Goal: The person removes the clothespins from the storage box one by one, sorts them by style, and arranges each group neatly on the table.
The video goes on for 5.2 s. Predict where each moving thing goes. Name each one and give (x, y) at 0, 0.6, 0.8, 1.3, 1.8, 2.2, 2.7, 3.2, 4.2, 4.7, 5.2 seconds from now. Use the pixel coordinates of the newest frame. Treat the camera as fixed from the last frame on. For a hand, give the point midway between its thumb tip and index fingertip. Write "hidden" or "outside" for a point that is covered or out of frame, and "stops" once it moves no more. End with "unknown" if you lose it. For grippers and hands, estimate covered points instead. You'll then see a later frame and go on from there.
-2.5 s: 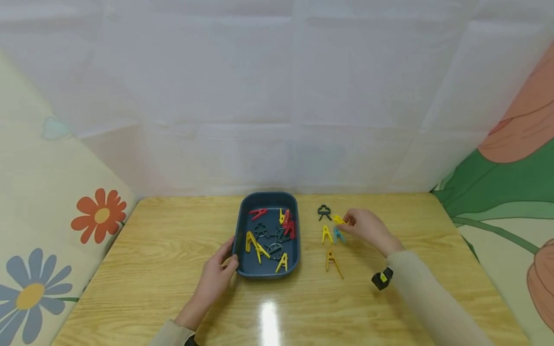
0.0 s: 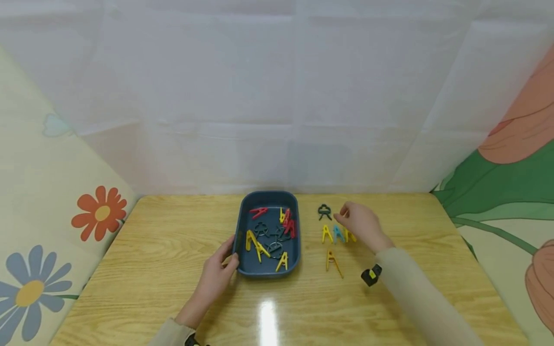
long golden-yellow clothespin: (251, 239) (251, 239) (251, 239) (251, 239) (251, 239) (251, 239) (251, 239) (251, 235) (253, 226) (282, 213) (323, 221)
right hand: (320, 217) (291, 207) (281, 206) (254, 212) (232, 228) (233, 232) (237, 227) (235, 238) (242, 228) (268, 220) (306, 227)

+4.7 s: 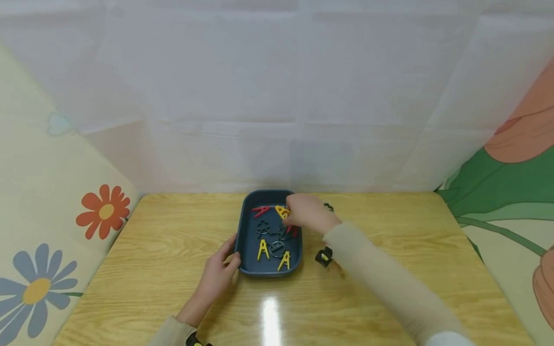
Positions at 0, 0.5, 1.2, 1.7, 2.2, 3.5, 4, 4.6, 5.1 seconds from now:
long golden-yellow clothespin: (283, 212) (324, 221) (354, 248) (349, 253) (349, 253) hidden hidden (348, 253) (348, 253)
right hand: (269, 220) (307, 226) (335, 253) (330, 259) (329, 257) (279, 217) (252, 207) (242, 216) (244, 222)

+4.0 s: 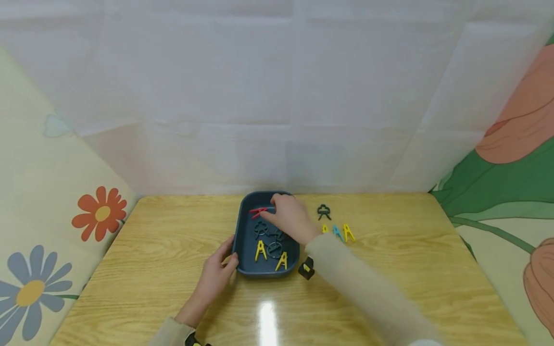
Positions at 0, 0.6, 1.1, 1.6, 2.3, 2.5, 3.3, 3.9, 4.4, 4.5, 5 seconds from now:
dark green clover-shaped clip: (261, 228) (261, 228) hidden hidden (257, 227) (255, 227) (257, 226) (256, 224) (255, 223) (255, 222) (258, 214)
right hand: (249, 208) (239, 217) (241, 224) (239, 226) (243, 230) (244, 232) (247, 227) (246, 226) (245, 224) (244, 223) (247, 215)

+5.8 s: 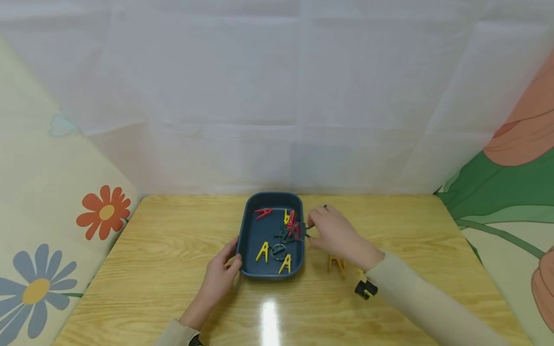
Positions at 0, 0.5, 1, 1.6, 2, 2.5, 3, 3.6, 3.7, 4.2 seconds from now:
dark green clover-shaped clip: (300, 231) (344, 239) (371, 235) (351, 211) (345, 210) stops
right hand: (292, 232) (333, 243) (357, 241) (336, 221) (329, 219) (326, 222) (327, 218) (310, 205) (302, 204) (266, 201)

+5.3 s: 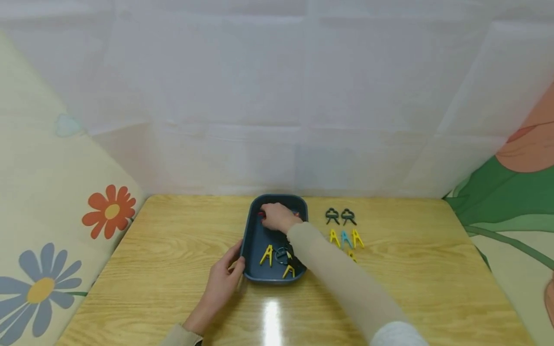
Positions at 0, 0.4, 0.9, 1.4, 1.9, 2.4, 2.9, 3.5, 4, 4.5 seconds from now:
red clothespin: (261, 214) (262, 217) (265, 217) (266, 218) (265, 218) (264, 215) (277, 215) (314, 222) (349, 224) (371, 234)
right hand: (244, 215) (246, 223) (250, 222) (252, 223) (254, 222) (252, 220) (264, 218) (299, 227) (332, 230) (352, 239)

